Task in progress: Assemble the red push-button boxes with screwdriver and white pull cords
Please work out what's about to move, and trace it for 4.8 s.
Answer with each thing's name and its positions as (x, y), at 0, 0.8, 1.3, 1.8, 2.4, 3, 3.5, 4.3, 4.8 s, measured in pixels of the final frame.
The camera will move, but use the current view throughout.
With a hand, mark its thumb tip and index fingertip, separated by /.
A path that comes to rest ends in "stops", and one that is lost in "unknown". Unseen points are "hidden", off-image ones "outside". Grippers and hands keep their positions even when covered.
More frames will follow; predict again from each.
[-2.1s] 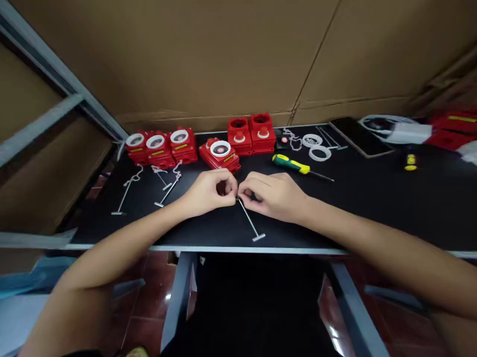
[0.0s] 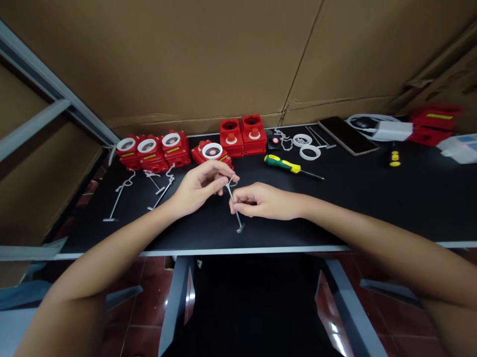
small T-shaped metal hammer: (236, 209) (294, 122) (280, 131) (272, 131) (273, 139) (239, 179) (228, 216) (315, 117) (318, 123)
white pull cord: (232, 182) (249, 147) (245, 153) (242, 158) (245, 165) (225, 184) (221, 182) (220, 182) (221, 188)
left hand: (236, 180)/(229, 178) (230, 171)/(216, 190) (221, 182)/(209, 196) (220, 190)/(209, 196) (229, 193)/(221, 201) (230, 165)/(202, 188) (216, 186)/(198, 196) (211, 182)/(192, 197) (220, 185)/(200, 195)
right hand: (232, 214)/(237, 216) (300, 113)/(301, 145) (271, 128)/(281, 149) (264, 134)/(275, 146) (269, 132)/(277, 156) (236, 182)/(244, 194) (225, 223)/(238, 225) (311, 126)/(311, 135) (312, 128)/(315, 131)

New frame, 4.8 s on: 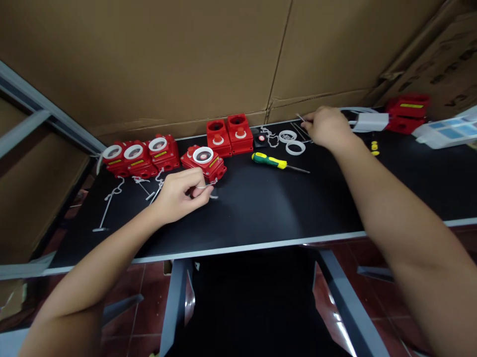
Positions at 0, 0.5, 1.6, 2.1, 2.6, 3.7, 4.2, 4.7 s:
small T-shaped metal hammer: (303, 119) (308, 137) (308, 137) (308, 137) hidden hidden hidden hidden
white pull cord: (212, 189) (224, 196) stops
red push-button box with white ring: (203, 162) (203, 162) (207, 171) (204, 168) (206, 169) (205, 169) (201, 170) (201, 170)
green and yellow screwdriver: (277, 163) (262, 155) (261, 161) (267, 145) (265, 144) (264, 143) (260, 144) (259, 143)
left hand: (209, 186)/(190, 198) (211, 190)/(229, 189) (206, 185)/(208, 152) (210, 182)/(201, 150) (210, 184)/(200, 153) (209, 183)/(199, 153) (208, 183)/(192, 155) (208, 183)/(192, 155)
right hand: (297, 124)/(301, 127) (245, 154)/(245, 152) (256, 126)/(250, 142) (263, 115)/(276, 128) (260, 118)/(277, 124) (266, 116)/(279, 122) (269, 115)/(271, 130) (270, 112)/(269, 125)

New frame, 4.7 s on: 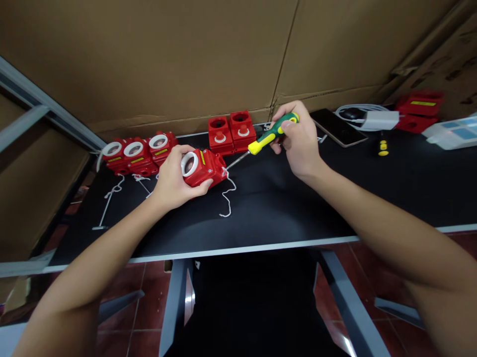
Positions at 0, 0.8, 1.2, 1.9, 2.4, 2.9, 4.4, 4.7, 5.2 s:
right hand: (275, 109)/(273, 123) (279, 113)/(273, 127) (284, 109)/(273, 129) (279, 124)/(273, 125) (277, 119)/(270, 115) (264, 121)/(269, 129) (266, 133)/(268, 125) (257, 126)/(269, 138) (265, 146)/(268, 127)

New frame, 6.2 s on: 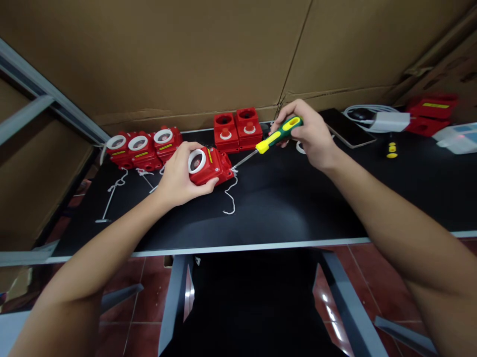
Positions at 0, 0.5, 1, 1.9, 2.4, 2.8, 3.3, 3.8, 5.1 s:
left hand: (213, 180)/(202, 149) (213, 180)/(202, 151) (215, 181)/(203, 150) (212, 179)/(201, 149) (210, 178)/(198, 147) (210, 178)/(197, 146) (211, 177)/(195, 145) (209, 176)/(195, 145) (215, 177)/(212, 181)
right hand: (275, 128)/(277, 127) (272, 122)/(273, 124) (271, 125)/(272, 132) (266, 124)/(274, 132) (270, 125)/(273, 117) (281, 112)/(274, 118) (275, 124)/(276, 115) (284, 110)/(288, 118) (268, 117)/(274, 131)

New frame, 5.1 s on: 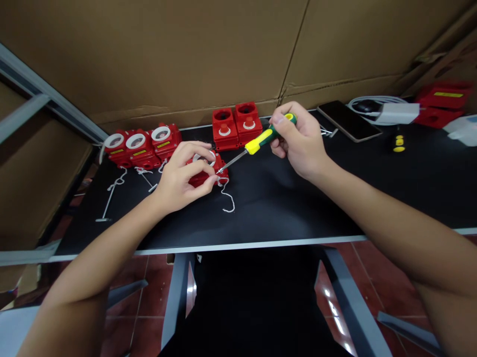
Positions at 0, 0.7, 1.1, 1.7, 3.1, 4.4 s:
white pull cord: (226, 191) (227, 192) (227, 192) (227, 192) (229, 192) (290, 116)
green and yellow screwdriver: (260, 141) (267, 135) (273, 155) (253, 182) (248, 180) (317, 99)
left hand: (213, 175)/(211, 179) (211, 172)/(208, 177) (216, 176)/(217, 176) (226, 188)/(227, 184) (196, 164)/(204, 167) (211, 176)/(213, 153)
right hand: (267, 111)/(274, 126) (279, 102)/(281, 120) (246, 149)/(256, 158) (243, 174)/(235, 174) (241, 185)/(234, 178) (297, 100)/(299, 104)

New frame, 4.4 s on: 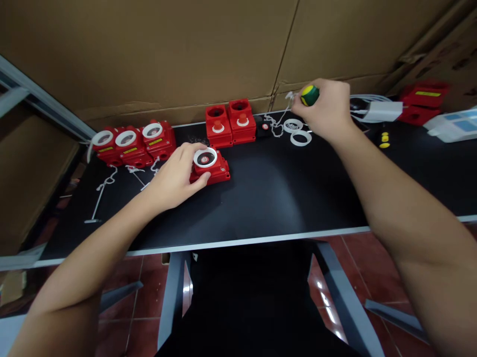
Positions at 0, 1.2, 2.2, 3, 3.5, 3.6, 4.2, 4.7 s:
white pull cord: (283, 113) (276, 124) hidden hidden hidden hidden hidden hidden
red push-button box with white ring: (209, 167) (216, 175) (227, 196) stops
green and yellow screwdriver: (309, 97) hidden (294, 123) (276, 135) (274, 137) (273, 137) (274, 137) (262, 134)
left hand: (205, 174)/(207, 151) (213, 185)/(219, 153) (221, 210)/(226, 186) (222, 210)/(231, 187) (218, 206)/(229, 186) stops

